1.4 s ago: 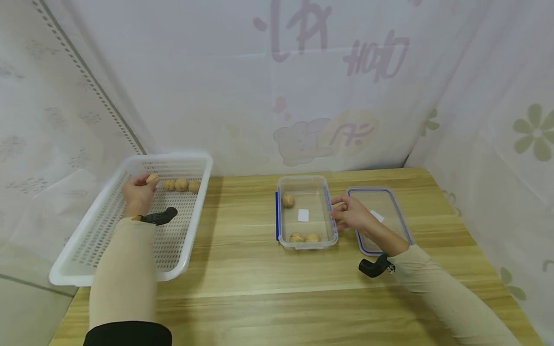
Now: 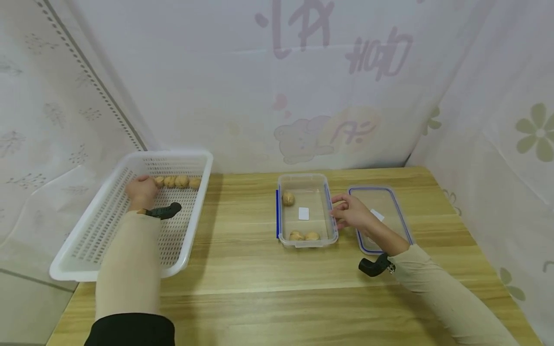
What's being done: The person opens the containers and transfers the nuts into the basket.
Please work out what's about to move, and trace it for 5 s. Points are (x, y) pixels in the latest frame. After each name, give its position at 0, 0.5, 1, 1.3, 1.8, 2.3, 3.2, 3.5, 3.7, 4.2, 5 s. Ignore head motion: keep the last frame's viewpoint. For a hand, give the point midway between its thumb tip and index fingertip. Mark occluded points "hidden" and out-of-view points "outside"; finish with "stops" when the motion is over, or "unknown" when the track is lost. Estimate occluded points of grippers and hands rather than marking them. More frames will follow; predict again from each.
left hand: (141, 178) (133, 162) (134, 145) (146, 140) (172, 143) (204, 150) (264, 175) unknown

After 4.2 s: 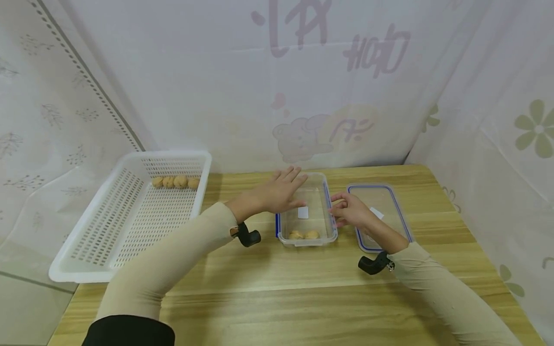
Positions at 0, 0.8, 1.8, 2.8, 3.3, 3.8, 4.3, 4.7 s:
tan walnut: (312, 235) (312, 235) (312, 235) (313, 234) (314, 233) (314, 230) (313, 215) (308, 197)
left hand: (301, 189) (306, 200) (308, 225) (307, 237) (308, 237) (309, 230) (308, 214) (303, 196)

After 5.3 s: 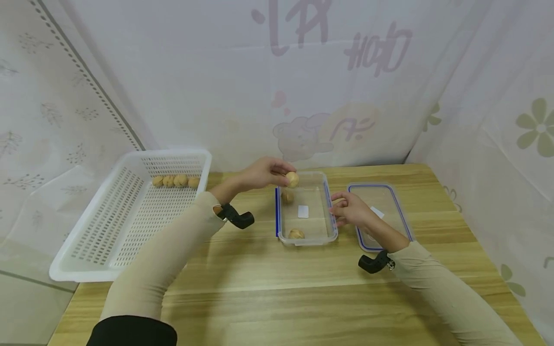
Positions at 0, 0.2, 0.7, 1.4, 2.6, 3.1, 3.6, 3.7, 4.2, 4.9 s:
tan walnut: (292, 180) (283, 174) (259, 165) (222, 163) (184, 180) (190, 190) (194, 191) stops
left hand: (285, 178) (277, 173) (250, 162) (212, 160) (175, 179) (183, 191) (185, 192) (185, 192) (185, 192) (174, 181)

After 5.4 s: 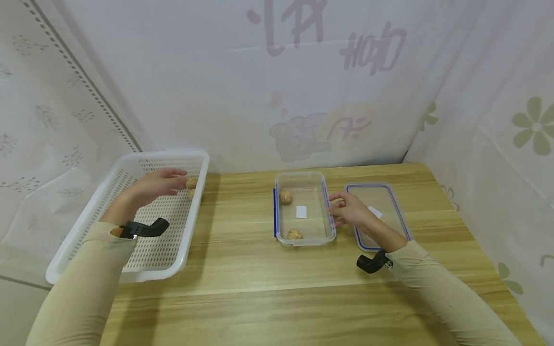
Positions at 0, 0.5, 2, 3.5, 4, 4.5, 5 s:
left hand: (179, 176) (196, 172) (267, 182) (300, 224) (294, 231) (290, 236) (291, 238)

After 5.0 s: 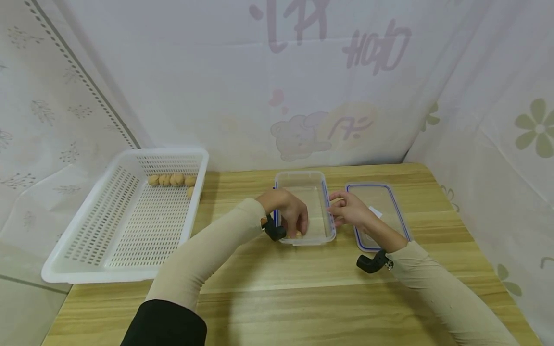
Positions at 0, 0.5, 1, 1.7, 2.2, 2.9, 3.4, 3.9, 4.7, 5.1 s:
tan walnut: (297, 234) (297, 234) (300, 232) (307, 218) (307, 205) (298, 194) (281, 181) (258, 174) (215, 165) (197, 170)
left hand: (291, 238) (290, 238) (295, 235) (302, 221) (303, 207) (293, 197) (277, 184) (254, 175) (210, 163) (190, 167)

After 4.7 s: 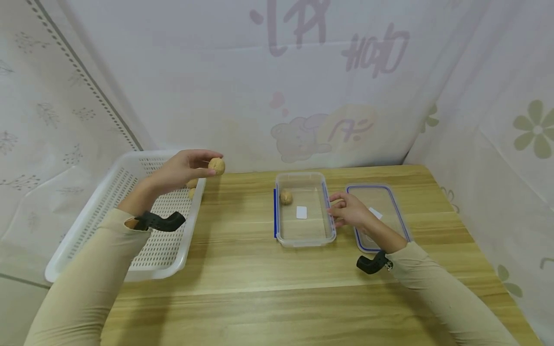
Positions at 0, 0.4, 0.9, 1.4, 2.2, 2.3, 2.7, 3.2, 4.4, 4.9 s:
tan walnut: (216, 166) (198, 171) (184, 176) (178, 183) (182, 193) (182, 194) (183, 192) (183, 193) (183, 193) hidden
left hand: (211, 164) (192, 168) (176, 174) (170, 183) (172, 192) (172, 192) (172, 192) (170, 188) (172, 167) (189, 168)

